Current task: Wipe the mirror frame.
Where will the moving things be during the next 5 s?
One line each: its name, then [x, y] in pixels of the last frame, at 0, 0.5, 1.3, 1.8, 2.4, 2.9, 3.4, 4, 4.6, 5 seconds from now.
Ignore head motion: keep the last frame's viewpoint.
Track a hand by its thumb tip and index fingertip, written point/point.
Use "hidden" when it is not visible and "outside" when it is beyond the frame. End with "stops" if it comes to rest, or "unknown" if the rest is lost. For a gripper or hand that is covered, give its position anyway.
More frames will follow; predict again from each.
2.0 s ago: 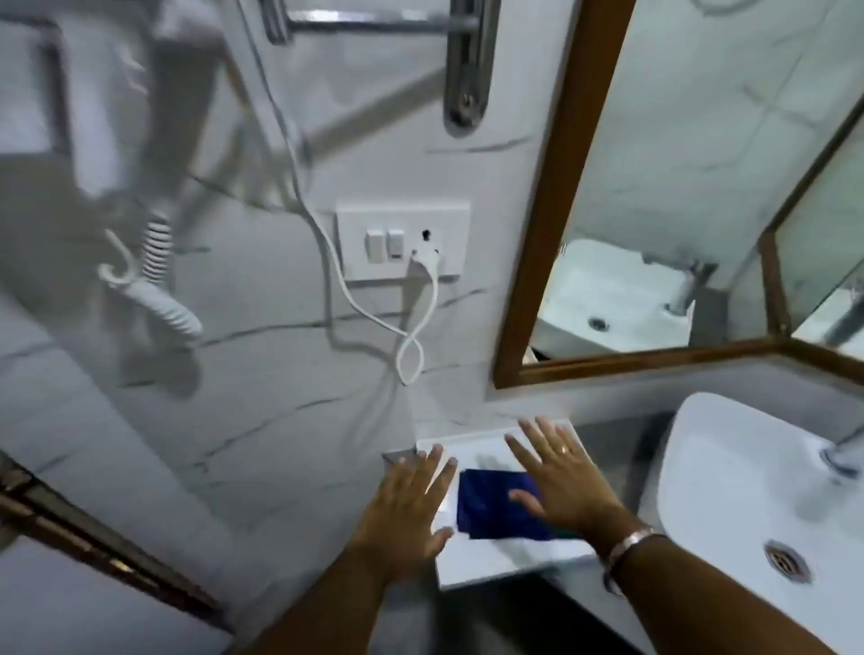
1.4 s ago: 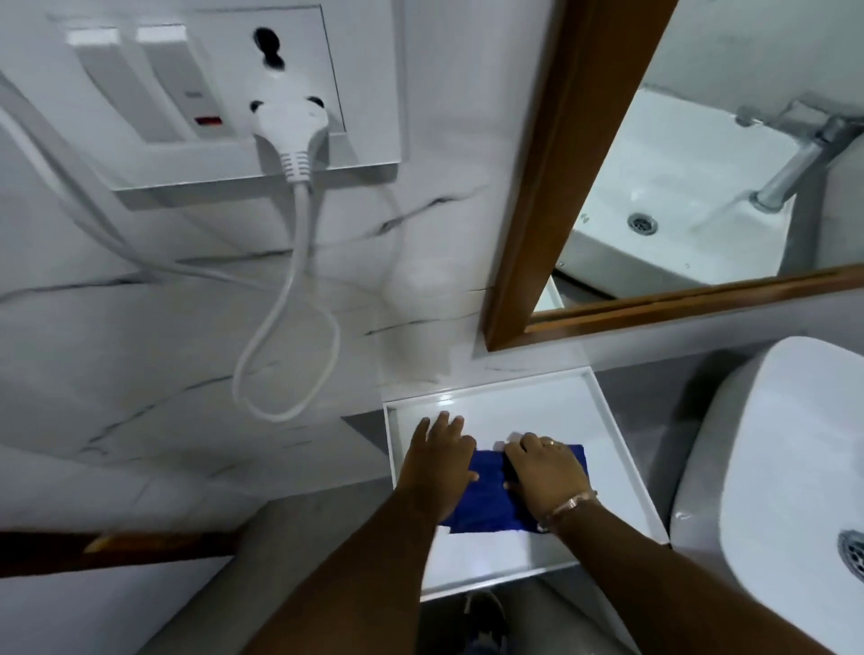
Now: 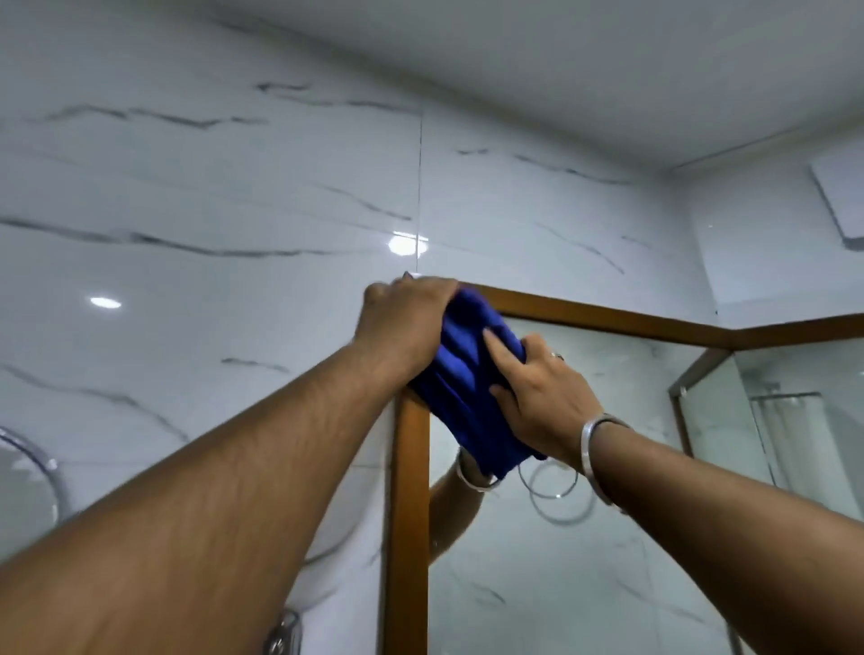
blue cloth: [470, 378] [457, 315] [435, 505] [437, 416] [433, 365] [432, 395] outside [428, 426] [428, 434] [426, 487]
left hand: [439, 301]/[457, 279] [384, 372]/[367, 315] [377, 392]/[367, 324] [374, 408]/[366, 342] [373, 432]/[366, 364] [370, 452]/[362, 382] [348, 522]/[340, 448] [348, 531]/[343, 455] [362, 551]/[346, 474] outside
right hand: [490, 383]/[488, 328] [471, 321]/[464, 263] [443, 554]/[435, 483] [447, 439]/[435, 404] [445, 381]/[435, 341] [438, 407]/[442, 351] outside [441, 454]/[444, 401] [421, 454]/[441, 401] [428, 497]/[445, 446]

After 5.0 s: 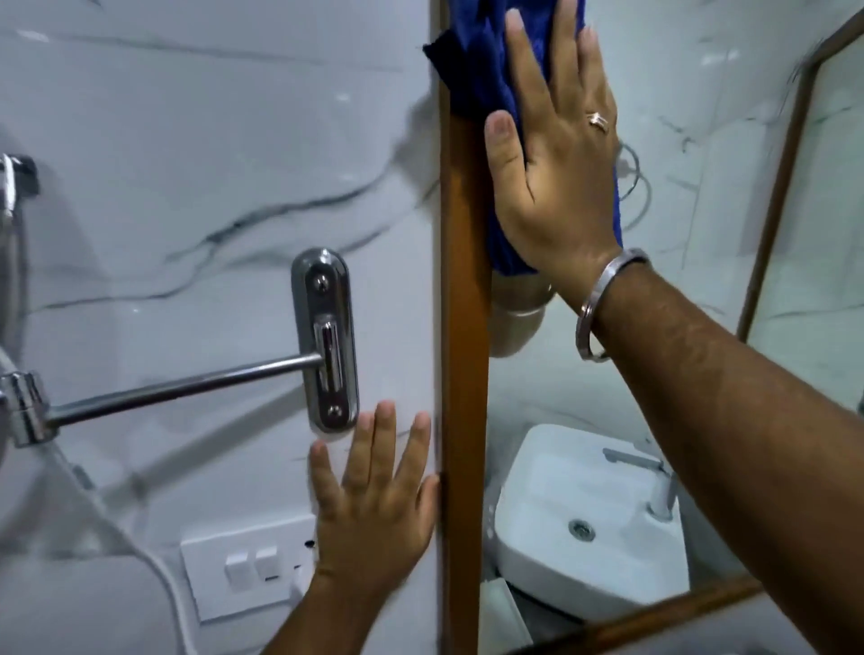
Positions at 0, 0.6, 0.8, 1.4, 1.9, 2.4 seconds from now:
blue cloth: [497, 88] [495, 585] [493, 390] [493, 593] [519, 224] [484, 427]
right hand: [499, 106]/[528, 25] [476, 615]/[483, 570] [484, 423]/[493, 363] [477, 627]/[485, 581] [505, 247]/[540, 167] [498, 445]/[495, 405]

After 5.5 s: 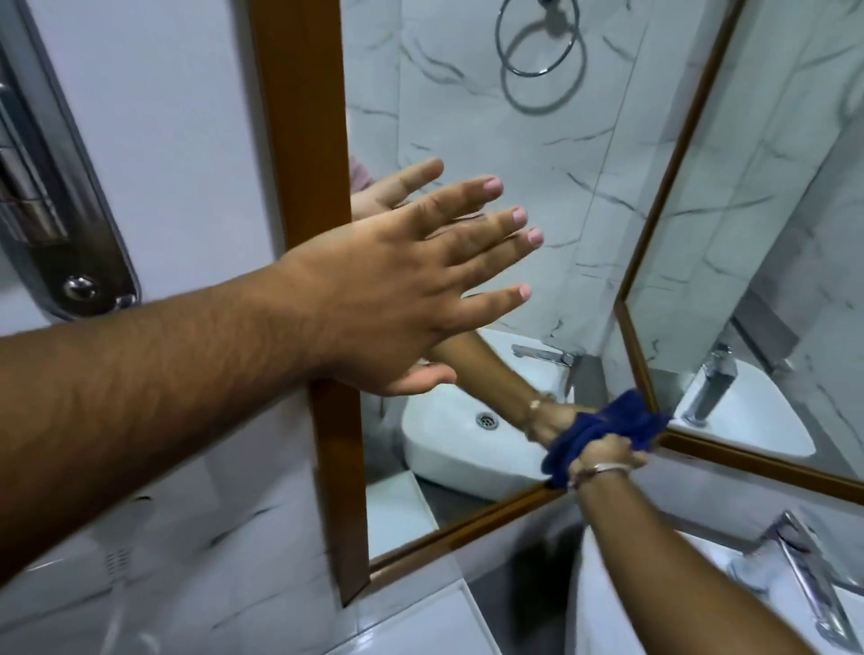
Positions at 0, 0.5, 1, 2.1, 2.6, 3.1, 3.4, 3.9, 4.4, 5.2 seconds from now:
blue cloth: hidden [577, 451] [683, 372] outside outside outside outside outside hidden hidden
left hand: [463, 364]/[532, 264] [449, 346]/[502, 264] [457, 332]/[508, 226] outside outside unknown

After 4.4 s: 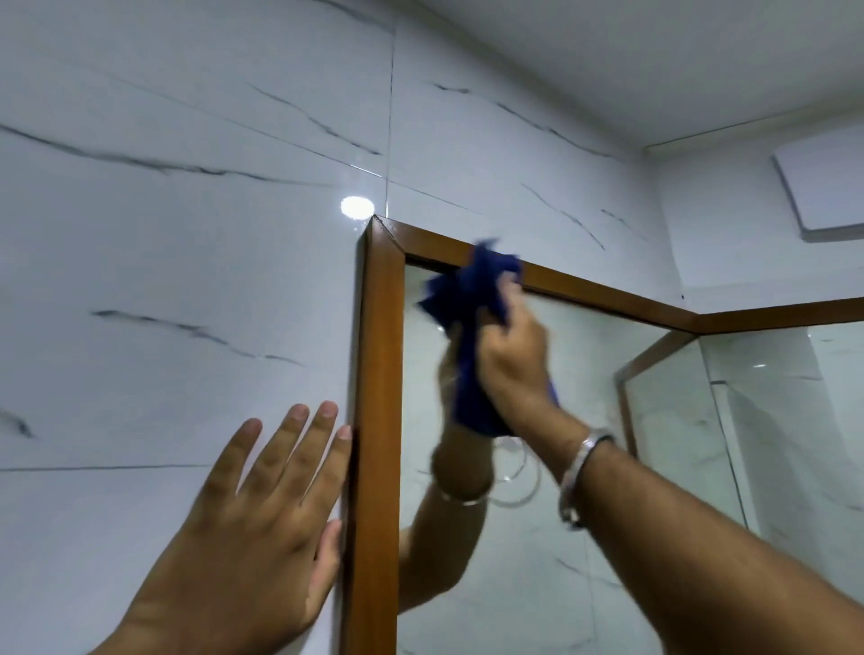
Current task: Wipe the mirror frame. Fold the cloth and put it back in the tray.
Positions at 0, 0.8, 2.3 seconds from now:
blue cloth: [479, 311] [418, 325] hidden
left hand: [336, 522]/[325, 439] [324, 538]/[322, 443] unknown
right hand: [483, 316]/[488, 280] [439, 332]/[426, 284] unknown

